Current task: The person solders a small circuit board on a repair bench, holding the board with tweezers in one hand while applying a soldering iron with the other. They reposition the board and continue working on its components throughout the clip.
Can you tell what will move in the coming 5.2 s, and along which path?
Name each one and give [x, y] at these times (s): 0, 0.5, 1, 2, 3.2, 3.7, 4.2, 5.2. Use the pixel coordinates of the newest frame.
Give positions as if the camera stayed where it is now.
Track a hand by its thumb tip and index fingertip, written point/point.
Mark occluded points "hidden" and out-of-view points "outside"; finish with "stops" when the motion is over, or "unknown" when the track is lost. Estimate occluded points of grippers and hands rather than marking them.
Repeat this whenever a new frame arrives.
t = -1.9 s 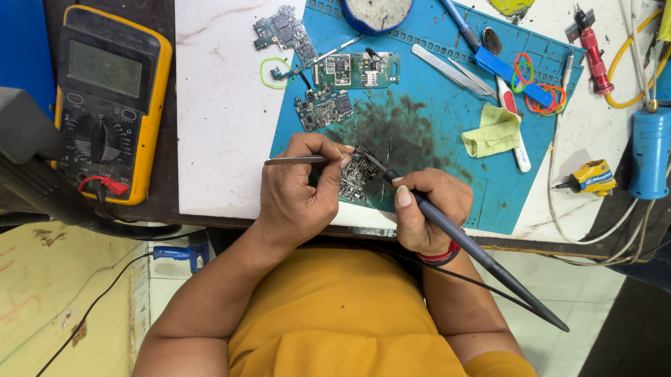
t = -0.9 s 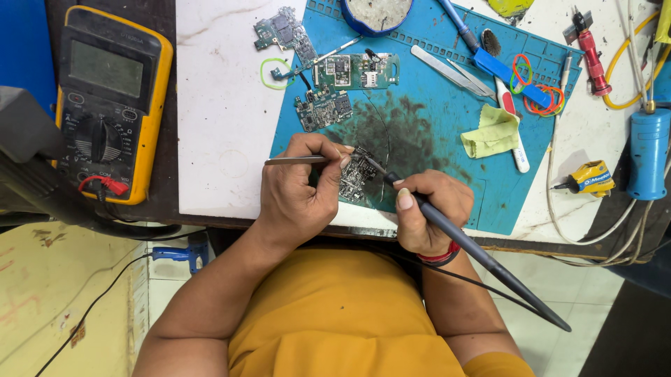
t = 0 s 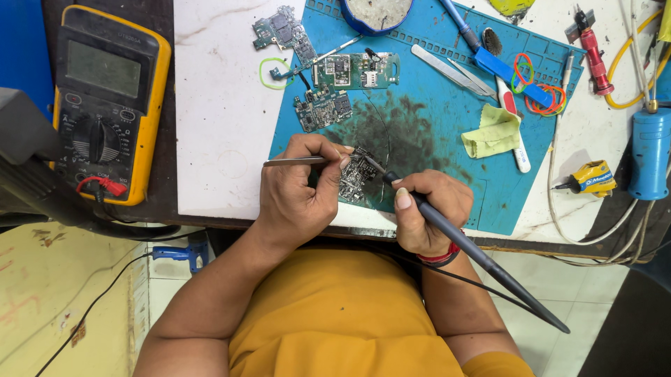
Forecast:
grey soldering iron: [439, 221] [442, 214] [390, 196] [440, 218] stops
right hand: [402, 189]/[406, 187] [417, 183]/[418, 173] [359, 195]/[375, 150] [402, 185]/[408, 184] stops

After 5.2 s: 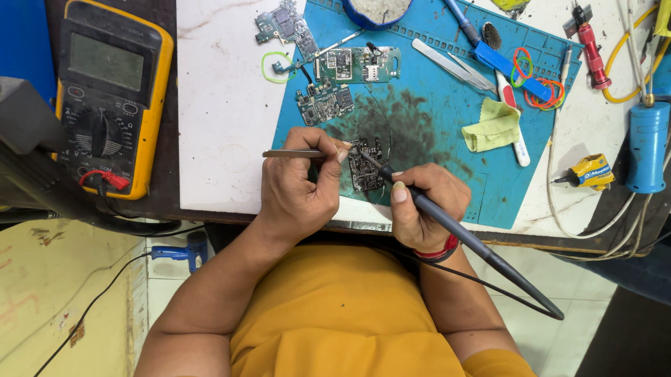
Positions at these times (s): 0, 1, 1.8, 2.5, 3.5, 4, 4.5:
grey soldering iron: [438, 214] [440, 216] [445, 221] [444, 221] [447, 212] [446, 211] [437, 227]
metal tweezers: [304, 154] [306, 154] [308, 150] [310, 149] [313, 155] [349, 127] [349, 127]
left hand: [342, 149]/[329, 147] [343, 150]/[329, 149] [340, 148]/[327, 148] [337, 144]/[323, 142] [346, 144]/[329, 137] [301, 189]/[282, 180] [222, 225]/[227, 234]
right hand: [398, 181]/[404, 179] [399, 184]/[406, 182] [401, 189]/[408, 188] [399, 186]/[406, 187] [411, 179]/[414, 178] [408, 178]/[413, 179] [409, 194]/[417, 187]

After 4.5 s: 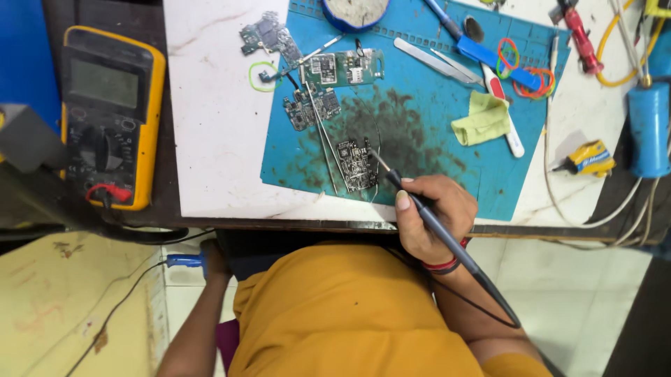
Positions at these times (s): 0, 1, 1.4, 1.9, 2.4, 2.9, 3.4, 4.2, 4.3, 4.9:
grey soldering iron: [432, 222] [421, 230] [417, 231] [418, 232] [419, 227] [435, 214] [431, 218] stops
left hand: [230, 232]/[235, 241] [249, 231]/[251, 236] [247, 237]/[248, 242] [246, 220]/[248, 223] [252, 252]/[244, 254] [367, 191]/[346, 137] [368, 191]/[350, 146] stops
right hand: [403, 191]/[410, 183] [396, 201]/[406, 197] [391, 201]/[401, 196] [391, 202]/[400, 196] [394, 195]/[403, 191] [398, 179]/[409, 171] [394, 184]/[405, 182] [392, 185]/[404, 182] [392, 185]/[404, 182] [399, 185]/[407, 183]

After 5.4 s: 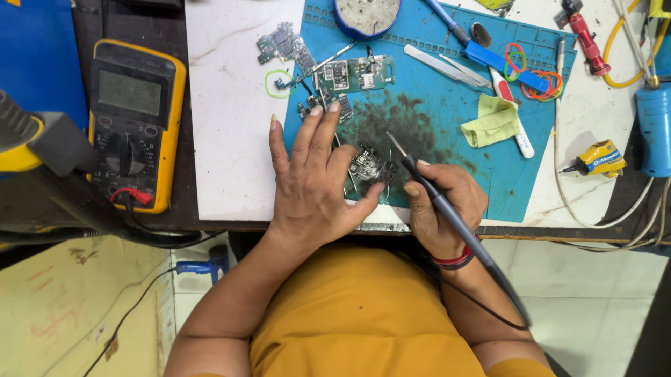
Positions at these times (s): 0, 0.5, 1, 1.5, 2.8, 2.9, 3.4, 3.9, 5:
grey soldering iron: [446, 208] [438, 211] [435, 212] [431, 211] [428, 211] [428, 211] [434, 212] [393, 196] [428, 213]
metal tweezers: [325, 107] [325, 107] [325, 107] [325, 107] [325, 107] [325, 107] [327, 126] [277, 129] [308, 153]
left hand: [375, 185]/[352, 152] [369, 184]/[354, 165] [370, 184]/[358, 167] [370, 184]/[357, 169] [371, 185]/[355, 168] [370, 184]/[355, 169] [340, 145]/[315, 138] [292, 143]/[279, 127] [335, 157]/[330, 148]
right hand: [405, 180]/[424, 167] [401, 177]/[410, 177] [398, 178]/[407, 177] [394, 179]/[403, 177] [393, 180]/[401, 178] [392, 179]/[401, 178] [398, 169]/[403, 158] [379, 176]/[374, 148] [389, 181]/[396, 176]

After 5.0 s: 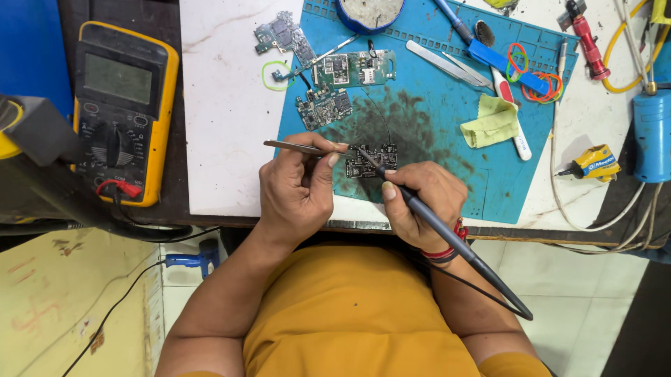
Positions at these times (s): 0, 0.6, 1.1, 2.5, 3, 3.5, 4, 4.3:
grey soldering iron: [426, 213] [425, 213] [425, 213] [425, 211] [422, 211] [424, 214] [435, 210] [397, 190]
metal tweezers: [306, 149] [306, 149] [306, 149] [306, 148] [303, 146] [302, 147] [295, 145] [291, 141]
left hand: [333, 153]/[328, 144] [334, 153]/[329, 145] [334, 152]/[329, 145] [332, 151]/[327, 144] [330, 148]/[325, 141] [329, 148]/[322, 141] [327, 148]/[320, 140] [321, 145]/[311, 133]
right hand: [387, 180]/[394, 175] [388, 180]/[395, 177] [388, 179]/[395, 176] [389, 178]/[396, 175] [387, 180]/[392, 175] [389, 182]/[396, 183] [407, 171]/[412, 158] [376, 182]/[384, 142]

